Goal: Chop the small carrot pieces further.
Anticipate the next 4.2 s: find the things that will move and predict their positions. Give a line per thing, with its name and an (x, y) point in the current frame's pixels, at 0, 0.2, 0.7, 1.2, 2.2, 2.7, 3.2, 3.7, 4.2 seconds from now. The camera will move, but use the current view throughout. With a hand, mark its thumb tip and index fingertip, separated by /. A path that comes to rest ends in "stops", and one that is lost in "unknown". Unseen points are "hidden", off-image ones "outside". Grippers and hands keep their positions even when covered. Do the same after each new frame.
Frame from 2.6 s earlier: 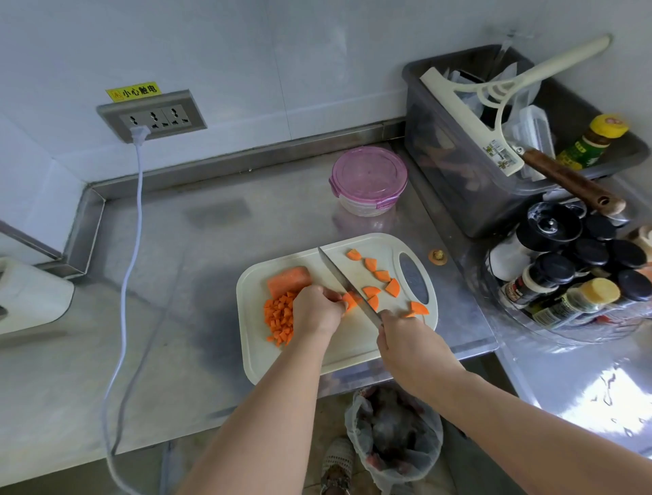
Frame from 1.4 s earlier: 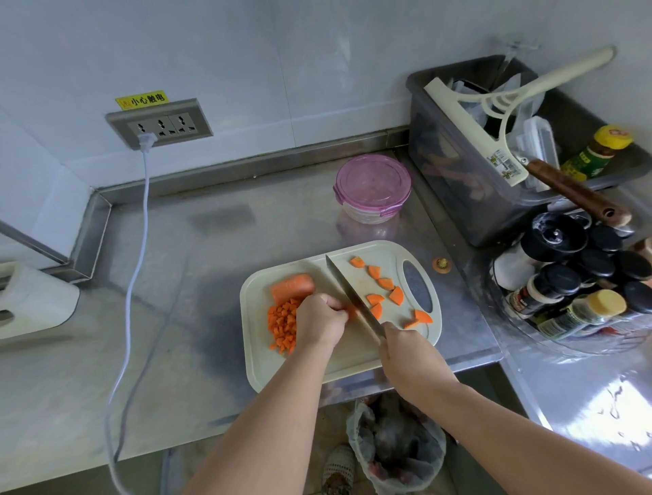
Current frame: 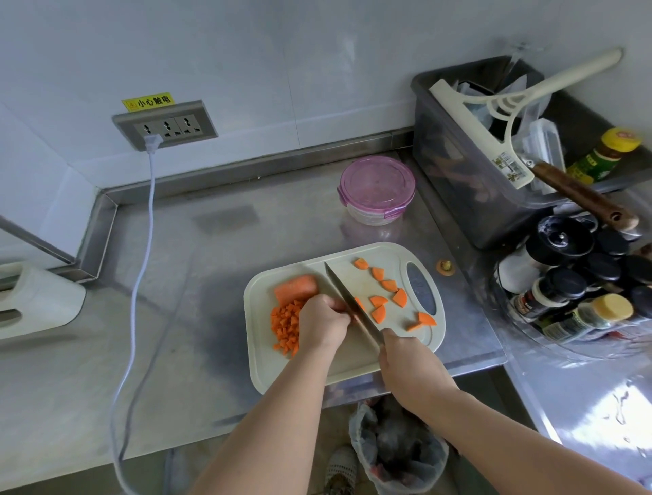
kitchen knife with black handle: (369, 322) (368, 324) (372, 324) (370, 326) (392, 308) (391, 310) (375, 321) (371, 324) (372, 326)
left hand: (345, 313)/(342, 307) (338, 309)/(345, 304) (322, 254)/(347, 253) (351, 282)/(362, 290) (347, 313)/(362, 292) (353, 314)/(356, 298) (350, 321)/(341, 305) (348, 318)/(343, 305) (348, 324)/(345, 306)
right hand: (388, 352)/(379, 334) (387, 353)/(380, 332) (391, 345)/(388, 337) (395, 356)/(384, 322) (404, 325)/(404, 336) (403, 327)/(403, 337) (401, 349)/(394, 342) (387, 352)/(381, 341) (388, 354)/(381, 345)

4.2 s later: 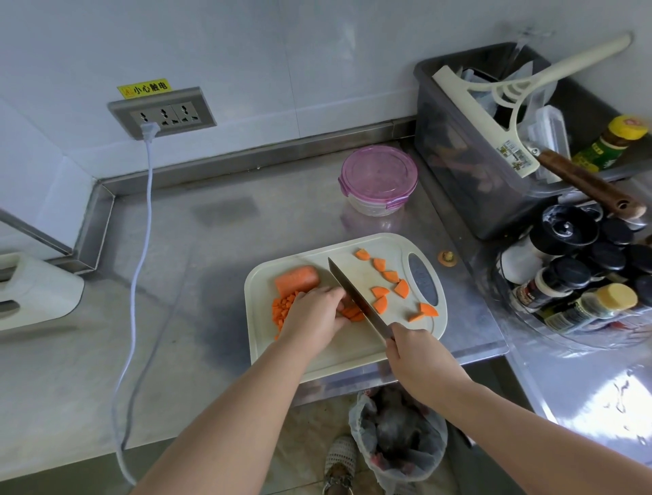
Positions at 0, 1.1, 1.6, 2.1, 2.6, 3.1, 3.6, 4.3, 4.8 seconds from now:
kitchen knife with black handle: (374, 317) (370, 323) (369, 324) (362, 321) (368, 314) (363, 326) (368, 312) (404, 290) (427, 271)
left hand: (349, 315)/(346, 298) (344, 309)/(334, 297) (340, 306)/(335, 302) (339, 307)/(335, 305) (308, 282)/(313, 274) (345, 312)/(352, 302) (302, 268)/(313, 267) (339, 335)/(346, 328) (385, 305)/(387, 288)
right hand: (390, 345)/(383, 335) (393, 360)/(382, 337) (387, 358)/(381, 345) (383, 353)/(375, 331) (388, 332)/(381, 324) (382, 320)/(370, 311) (400, 310)/(383, 302) (421, 304)/(407, 302) (441, 285)/(435, 291)

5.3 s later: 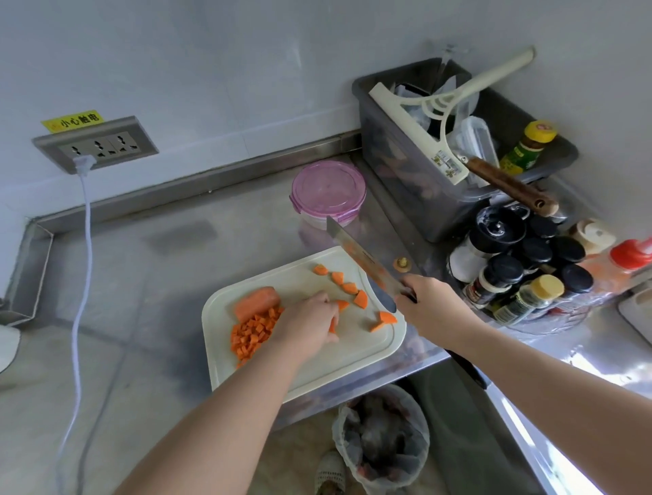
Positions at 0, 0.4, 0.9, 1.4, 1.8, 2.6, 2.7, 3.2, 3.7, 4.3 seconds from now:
kitchen knife with black handle: (385, 280) (389, 275) (394, 271) (390, 273) (399, 269) (409, 271) (410, 271) (402, 277) (378, 282) (387, 282)
carrot wedge: (332, 325) (323, 307) (333, 295) (332, 311) hidden hidden hidden (335, 321) stops
carrot wedge: (341, 304) (341, 304) (343, 304) (332, 309) hidden hidden hidden hidden (320, 315) (323, 314)
carrot wedge: (361, 299) (361, 299) (361, 299) (361, 299) (362, 300) (362, 299) (363, 300) (330, 299) (320, 312) (323, 312)
left hand: (338, 331)/(334, 317) (338, 313)/(335, 312) (342, 296)/(341, 290) (338, 313)/(335, 300) (358, 288)/(362, 285) (370, 299)/(359, 284) (368, 295)/(361, 281) (329, 306)/(333, 292) (309, 299)/(314, 295) (321, 309)/(322, 315)
right hand: (400, 293)/(401, 303) (401, 288)/(404, 299) (402, 281)/(406, 292) (399, 284)/(402, 294) (412, 283)/(413, 294) (420, 287)/(417, 293) (420, 287)/(420, 296) (415, 292)/(418, 304) (392, 298)/(384, 297) (403, 298)/(404, 310)

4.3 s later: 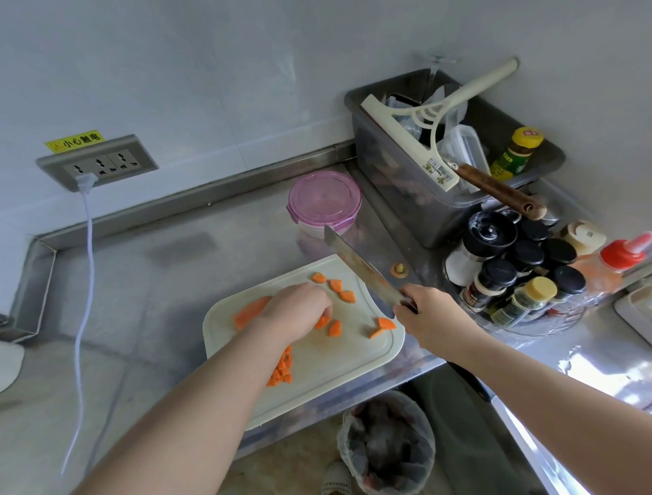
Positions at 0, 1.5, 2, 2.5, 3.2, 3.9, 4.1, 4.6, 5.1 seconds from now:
kitchen knife with black handle: (383, 288) (408, 279) (387, 283) (387, 285) (383, 296) (355, 313) (351, 323) (342, 328) (337, 323)
carrot wedge: (322, 322) (321, 322) (321, 322) (326, 322) (322, 327) (327, 340) (323, 338) (322, 327) (324, 324)
carrot wedge: (322, 319) (321, 321) (321, 321) (326, 321) (322, 326) (327, 340) (323, 337) (322, 326) (324, 323)
carrot wedge: (385, 324) (383, 299) (318, 315) (325, 320) (322, 325) (327, 339) (323, 336) (322, 324) (324, 322)
left hand: (320, 316)/(321, 323) (380, 300)/(382, 287) (312, 310)/(313, 306) (325, 308)/(324, 297) (318, 326)/(319, 321) (319, 342)/(327, 333) (323, 339)/(326, 311) (320, 322)/(312, 317) (322, 319)/(309, 318)
right hand: (400, 303)/(401, 315) (425, 295)/(429, 307) (402, 298)/(407, 310) (402, 300)/(406, 313) (398, 312)/(398, 320) (376, 326)/(368, 333) (371, 335)/(364, 346) (358, 338)/(351, 343) (355, 331)/(351, 339)

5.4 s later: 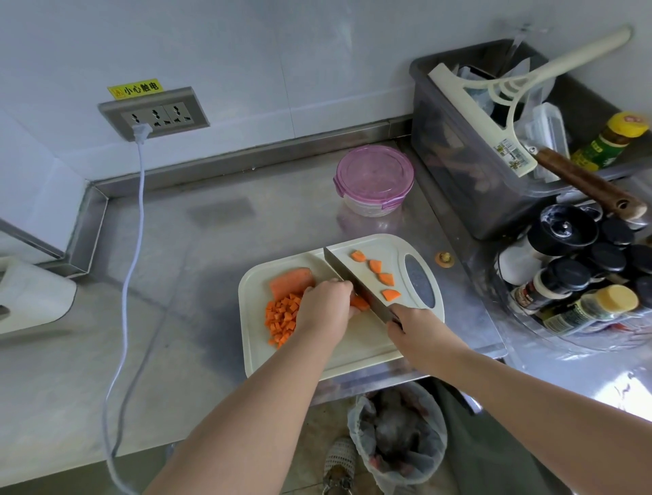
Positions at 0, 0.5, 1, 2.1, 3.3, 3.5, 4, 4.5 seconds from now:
kitchen knife with black handle: (376, 304) (382, 311) (368, 314) (362, 314) (397, 290) (398, 295) (375, 312) (363, 324)
carrot wedge: (360, 303) (354, 306) (353, 307) (356, 308) (356, 307) (358, 307) (347, 314) (346, 316)
carrot wedge: (360, 302) (354, 305) (354, 306) (356, 308) (356, 307) (358, 307) (347, 314) (346, 316)
carrot wedge: (360, 301) (354, 305) (354, 305) (356, 308) (357, 306) (358, 306) (347, 314) (347, 315)
left hand: (358, 301)/(348, 295) (349, 303)/(347, 291) (338, 295)/(340, 295) (346, 301)/(345, 302) (345, 305)/(361, 298) (347, 307)/(355, 299) (349, 315)/(333, 299) (346, 315)/(335, 308)
right hand: (393, 317)/(393, 332) (396, 329)/(396, 347) (380, 336)/(380, 332) (373, 340)/(375, 337) (409, 310)/(402, 307) (410, 312)/(404, 311) (400, 338)/(391, 337) (388, 359)/(379, 341)

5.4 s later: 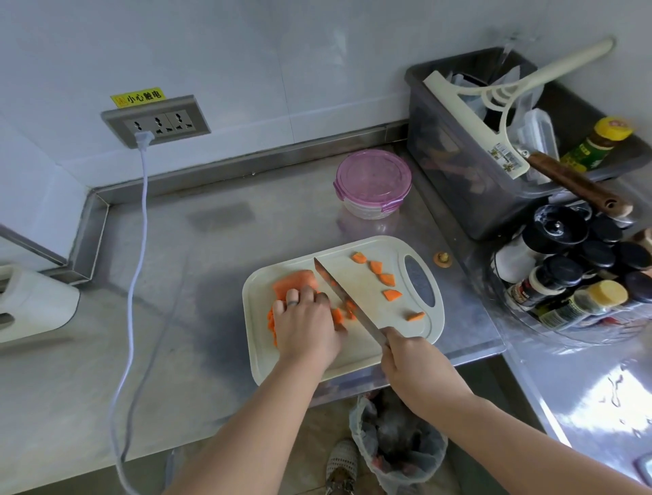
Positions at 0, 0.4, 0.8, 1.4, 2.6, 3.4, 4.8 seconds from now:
kitchen knife with black handle: (366, 320) (389, 303) (369, 314) (358, 328) (440, 273) (433, 278) (429, 278)
carrot wedge: (359, 257) (359, 257) (359, 257) (359, 257) (375, 272) (363, 291) (362, 296)
carrot wedge: (375, 266) (375, 266) (375, 266) (375, 266) (378, 271) (365, 290) (364, 296)
left hand: (337, 314)/(328, 299) (349, 299)/(352, 297) (257, 248)/(266, 243) (306, 290)/(316, 292) (376, 259)/(375, 261) (364, 295)/(366, 289) (355, 288)/(366, 285)
right hand: (385, 339)/(375, 335) (404, 315)/(397, 310) (395, 317)/(377, 306) (436, 360)/(402, 338) (459, 290)/(447, 291) (452, 292)/(439, 292) (445, 291)/(435, 297)

